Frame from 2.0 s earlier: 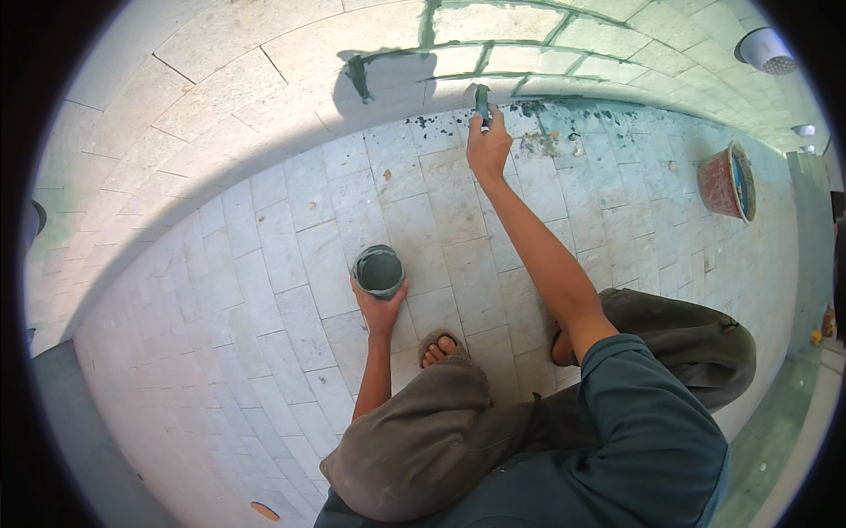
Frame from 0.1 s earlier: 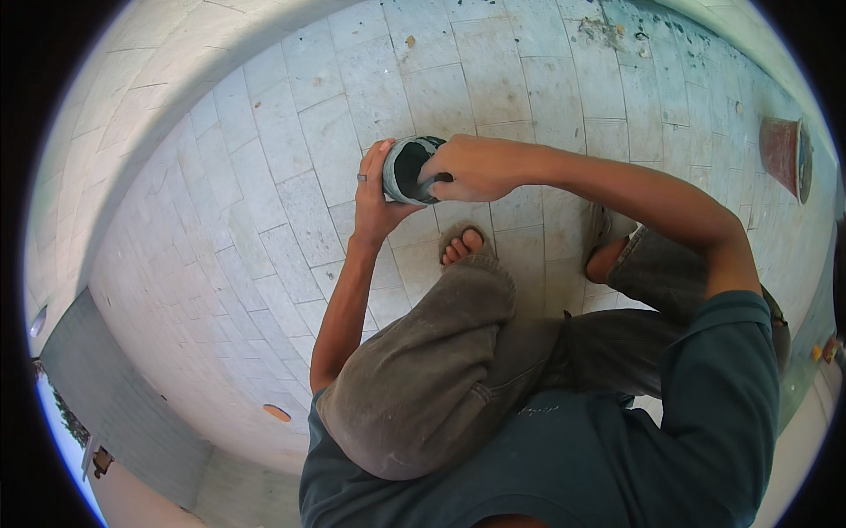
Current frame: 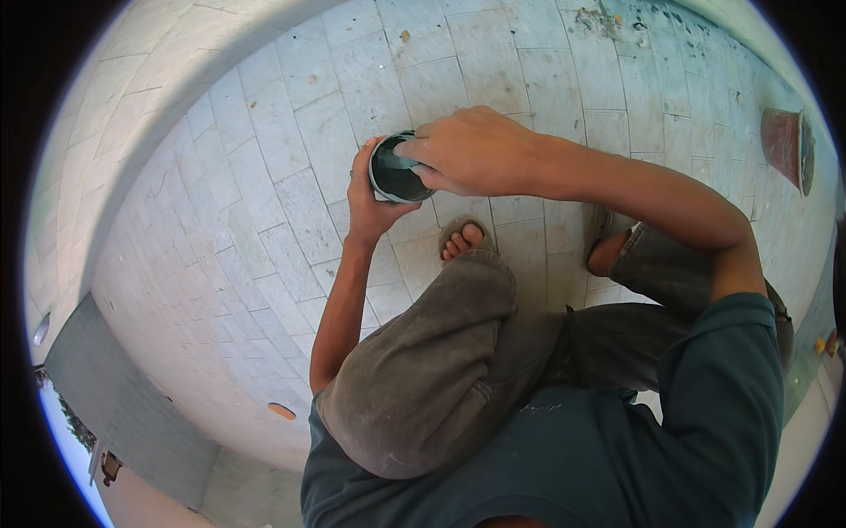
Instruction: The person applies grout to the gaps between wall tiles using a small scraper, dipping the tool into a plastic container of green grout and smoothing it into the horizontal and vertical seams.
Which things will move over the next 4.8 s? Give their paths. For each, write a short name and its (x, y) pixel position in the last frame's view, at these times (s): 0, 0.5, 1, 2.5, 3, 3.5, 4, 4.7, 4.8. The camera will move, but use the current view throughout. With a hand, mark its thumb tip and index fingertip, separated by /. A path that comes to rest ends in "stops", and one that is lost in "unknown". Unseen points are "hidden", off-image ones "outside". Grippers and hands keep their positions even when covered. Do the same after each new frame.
small plastic grout container: (400, 169) (408, 187) (415, 181) (362, 134) stops
small grout-coated scraper: (400, 160) (417, 176) (434, 194) outside outside outside outside outside outside
left hand: (425, 199)/(375, 138) (428, 201)/(386, 149) (426, 187)/(392, 152) (397, 141)/(348, 128) stops
right hand: (432, 175)/(433, 165) (456, 202)/(458, 199) (443, 209)/(443, 210) outside outside outside outside outside outside

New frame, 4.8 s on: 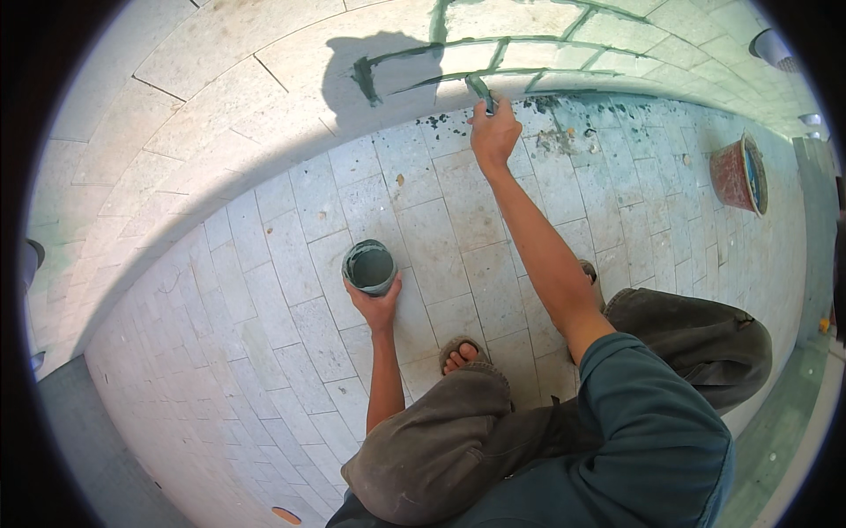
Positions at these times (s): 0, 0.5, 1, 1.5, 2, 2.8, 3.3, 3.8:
small grout-coated scraper: (481, 91) (409, 110) (439, 94) (479, 90) (401, 107) (462, 93) (439, 93) (382, 111)
right hand: (477, 100)/(485, 94) (409, 124)/(415, 111) (450, 95)/(441, 98) (489, 91)/(482, 88) (403, 114)/(402, 104) (465, 100)/(462, 90) (450, 97)/(444, 88) (394, 118)/(388, 108)

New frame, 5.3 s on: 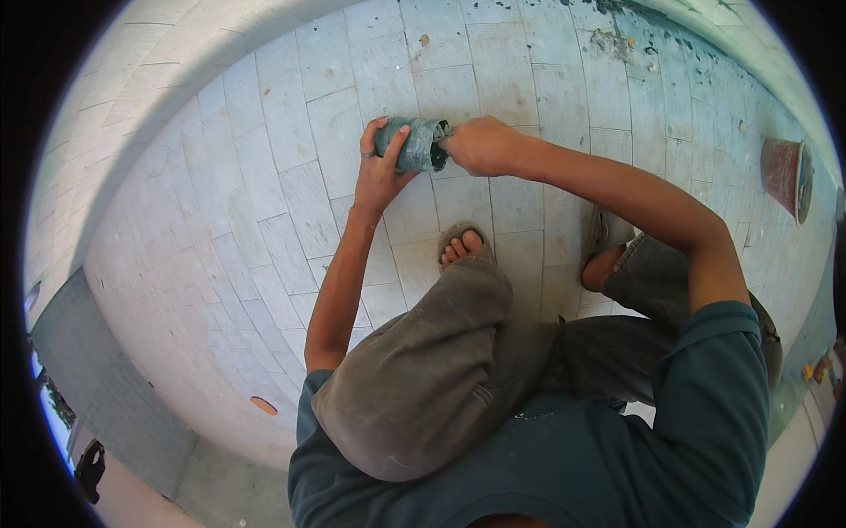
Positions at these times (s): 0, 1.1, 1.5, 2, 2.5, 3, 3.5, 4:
small plastic grout container: (412, 144) (364, 153) (369, 151) (367, 152) (370, 148) (370, 149) (357, 167) (360, 200)
small grout-coated scraper: (442, 144) (464, 33) outside outside outside outside (441, 79) (475, 215)
left hand: (416, 167)/(404, 124) (399, 164)/(349, 140) (402, 161)/(354, 138) (401, 161)/(356, 139) (402, 156)/(366, 138) (404, 159)/(357, 134) (402, 184)/(325, 127) (375, 170)/(271, 159)
right hand: (459, 152)/(458, 150) (474, 46)/(460, 37) outside outside outside outside (478, 80)/(450, 62) (535, 208)/(494, 166)

